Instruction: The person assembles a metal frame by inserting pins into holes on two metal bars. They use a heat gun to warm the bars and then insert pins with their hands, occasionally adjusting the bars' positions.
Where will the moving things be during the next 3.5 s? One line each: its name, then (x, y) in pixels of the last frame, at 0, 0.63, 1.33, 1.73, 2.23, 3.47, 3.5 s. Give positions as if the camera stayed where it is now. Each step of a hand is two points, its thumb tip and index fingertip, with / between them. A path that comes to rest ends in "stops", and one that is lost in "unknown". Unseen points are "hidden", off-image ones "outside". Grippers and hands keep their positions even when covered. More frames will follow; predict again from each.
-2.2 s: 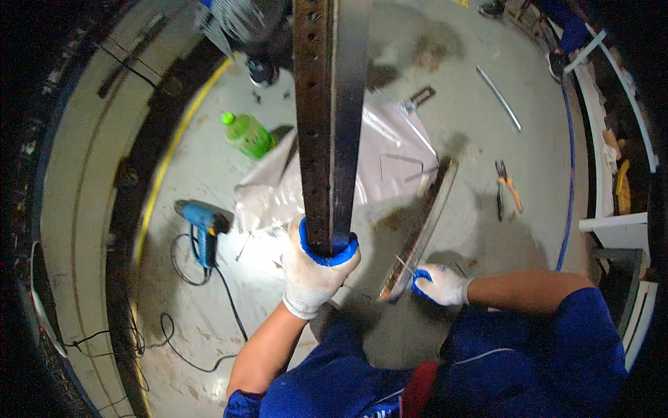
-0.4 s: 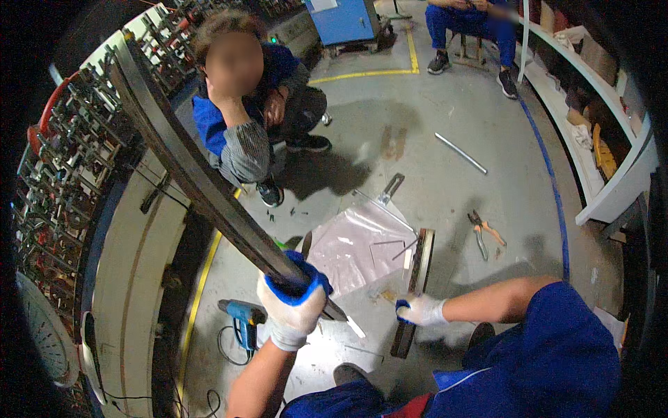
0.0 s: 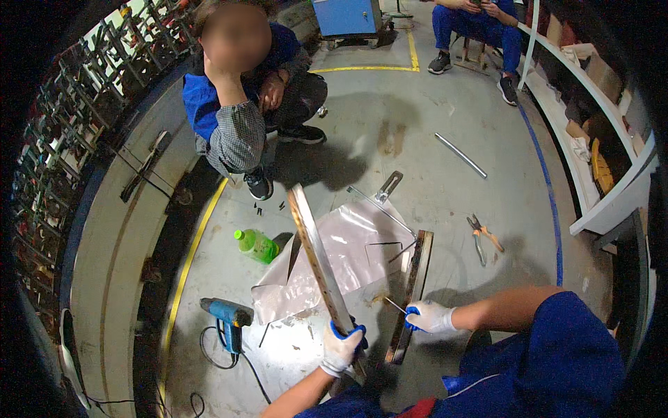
perforated steel bar with shiny edge: (325, 277) (351, 291) (356, 286) (349, 293) stops
small screwdriver with dark and orange handle: (405, 311) (405, 334) (418, 332) (406, 309) (383, 296) (432, 291) (435, 289)
left hand: (361, 329)/(354, 325) (378, 324)/(381, 324) (397, 344)/(387, 341) (388, 350)/(382, 346) (385, 351)/(378, 341) (369, 355)/(362, 343) (365, 357)/(359, 343)
right hand: (406, 319)/(408, 316) (403, 336)/(402, 342) (412, 338)/(417, 335) (407, 314)/(413, 311) (389, 300)/(387, 295) (433, 292)/(434, 287) (440, 292)/(441, 289)

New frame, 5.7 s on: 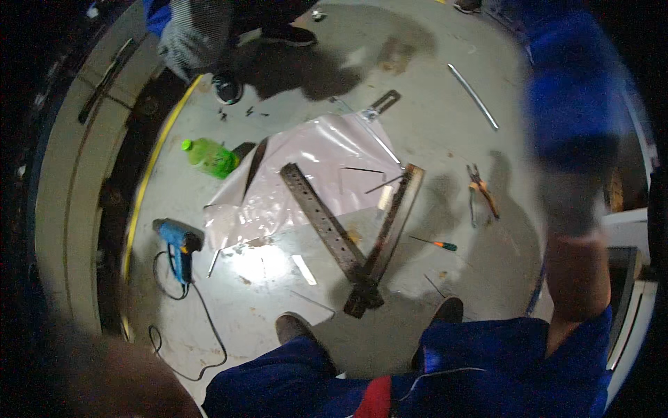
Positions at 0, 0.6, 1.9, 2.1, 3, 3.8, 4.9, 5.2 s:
flat blade with white taped grip: (304, 270) hidden (316, 225) (318, 220) hidden hidden hidden hidden
right hand: (450, 91)/(466, 61) (375, 251)/(369, 226) (365, 235)/(370, 225) (377, 224)/(381, 211) (368, 222)/(365, 215) (375, 234)/(374, 229) (385, 262)/(388, 259) (389, 270)/(392, 268)

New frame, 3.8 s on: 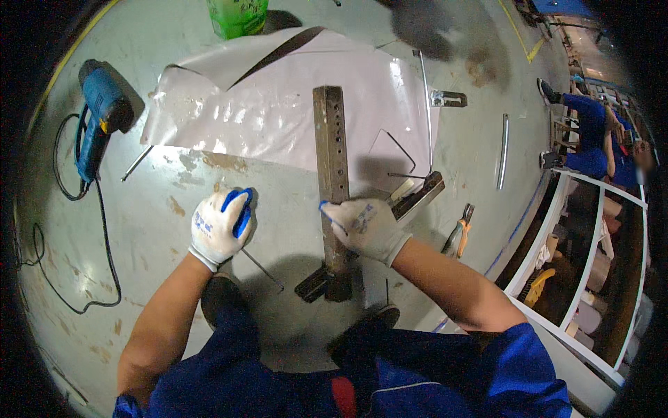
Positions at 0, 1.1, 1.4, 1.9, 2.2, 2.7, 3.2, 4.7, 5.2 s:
perforated steel bar with shiny edge: (333, 190) (333, 190) (333, 190) (333, 190) (333, 190) (333, 190) (333, 190) (293, 145) (287, 133)
flat blade with white taped grip: hidden hidden hidden hidden hidden (347, 289) hidden (343, 227) (346, 206)
left hand: (247, 218)/(246, 193) (259, 259)/(255, 233) (258, 255)/(254, 231) (258, 254)/(255, 228) (258, 252)/(255, 229) (257, 252)/(253, 225) (315, 275)/(310, 254) (231, 210)/(226, 170) (209, 202)/(206, 158)
right hand: (335, 215)/(332, 205) (331, 251)/(332, 246) (337, 264)/(338, 261) (345, 284)/(343, 274) (348, 289)/(340, 274) (357, 300)/(353, 278) (345, 289)/(341, 285) (347, 234)/(345, 234) (349, 213)/(348, 216)

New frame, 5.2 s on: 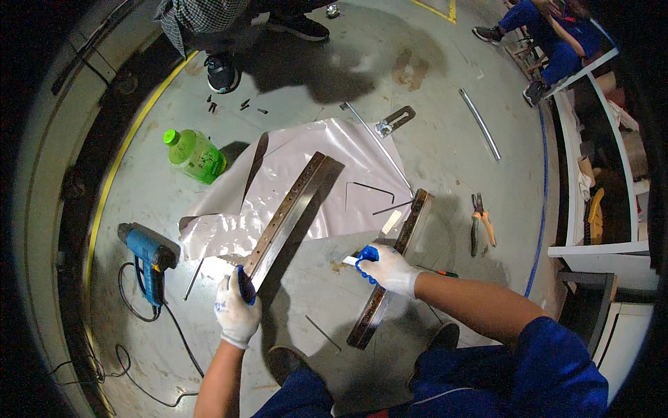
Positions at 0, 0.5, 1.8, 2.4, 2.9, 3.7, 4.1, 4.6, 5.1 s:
small screwdriver with dark and orange handle: (439, 272) (439, 272) (439, 272) (439, 272) (439, 272) (437, 268) (443, 279) (310, 227) hidden
flat blade with white taped grip: (352, 260) (338, 202) hidden hidden hidden (346, 279) stops
left hand: (251, 298)/(235, 269) (274, 292)/(253, 268) (239, 315)/(215, 298) (238, 315)/(215, 297) (238, 312)/(216, 294) (229, 306)/(211, 291) (250, 311)/(229, 290) (271, 314)/(245, 294) (271, 315)/(245, 294)
right hand: (358, 264)/(362, 267) (345, 208)/(350, 198) (332, 168)/(324, 165) (320, 219)/(311, 204) (310, 232)/(309, 221) (441, 267)/(444, 249) (447, 285)/(446, 276) (326, 231)/(315, 218) (305, 223)/(307, 220)

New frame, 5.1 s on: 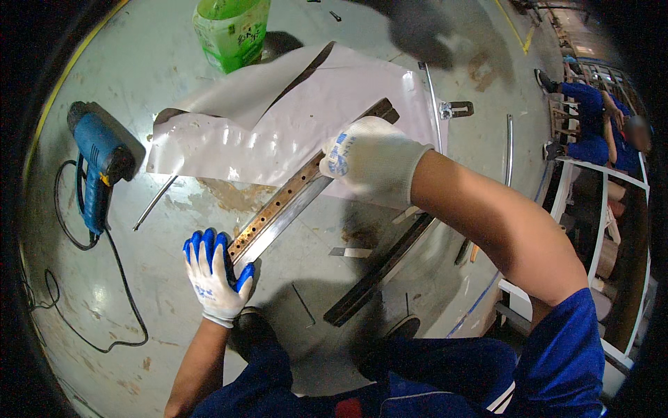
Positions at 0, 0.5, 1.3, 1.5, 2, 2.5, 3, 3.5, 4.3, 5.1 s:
right hand: (344, 176)/(344, 171) (322, 166)/(322, 163) (335, 168)/(343, 166) (335, 169)/(342, 166) (331, 179)/(337, 174) (348, 167)/(347, 165) (348, 167)/(348, 163) (334, 163)/(332, 162) (331, 171)/(330, 164) (342, 193)/(341, 191)

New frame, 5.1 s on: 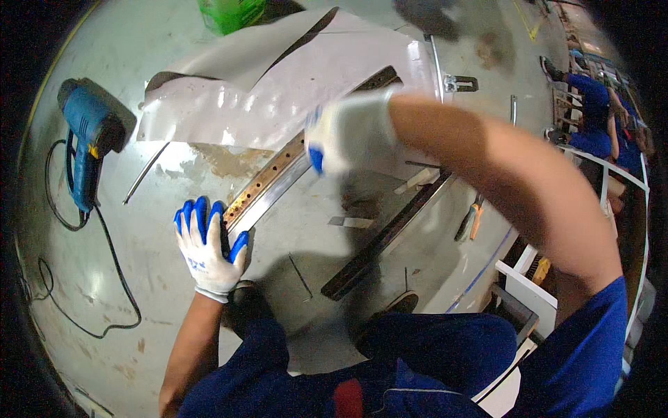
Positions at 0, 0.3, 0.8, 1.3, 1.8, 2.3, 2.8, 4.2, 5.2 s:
small screwdriver with dark and orange handle: hidden (326, 135) (322, 140) (318, 140) (327, 147) (321, 139) (323, 134) (320, 144) (324, 172)
left hand: (241, 236)/(218, 206) (238, 237)/(216, 208) (237, 237)/(215, 208) (237, 238)/(214, 209) (235, 240)/(214, 208) (234, 237)/(215, 206) (235, 238)/(214, 206) (301, 201)/(298, 154) (280, 214)/(264, 183)
right hand: (340, 159)/(340, 158) (356, 132)/(362, 131) (351, 138)/(364, 140) (341, 134)/(346, 132) (349, 144)/(348, 139) (342, 134)/(346, 129) (341, 131)/(342, 127) (337, 141)/(339, 139) (341, 172)/(343, 162)

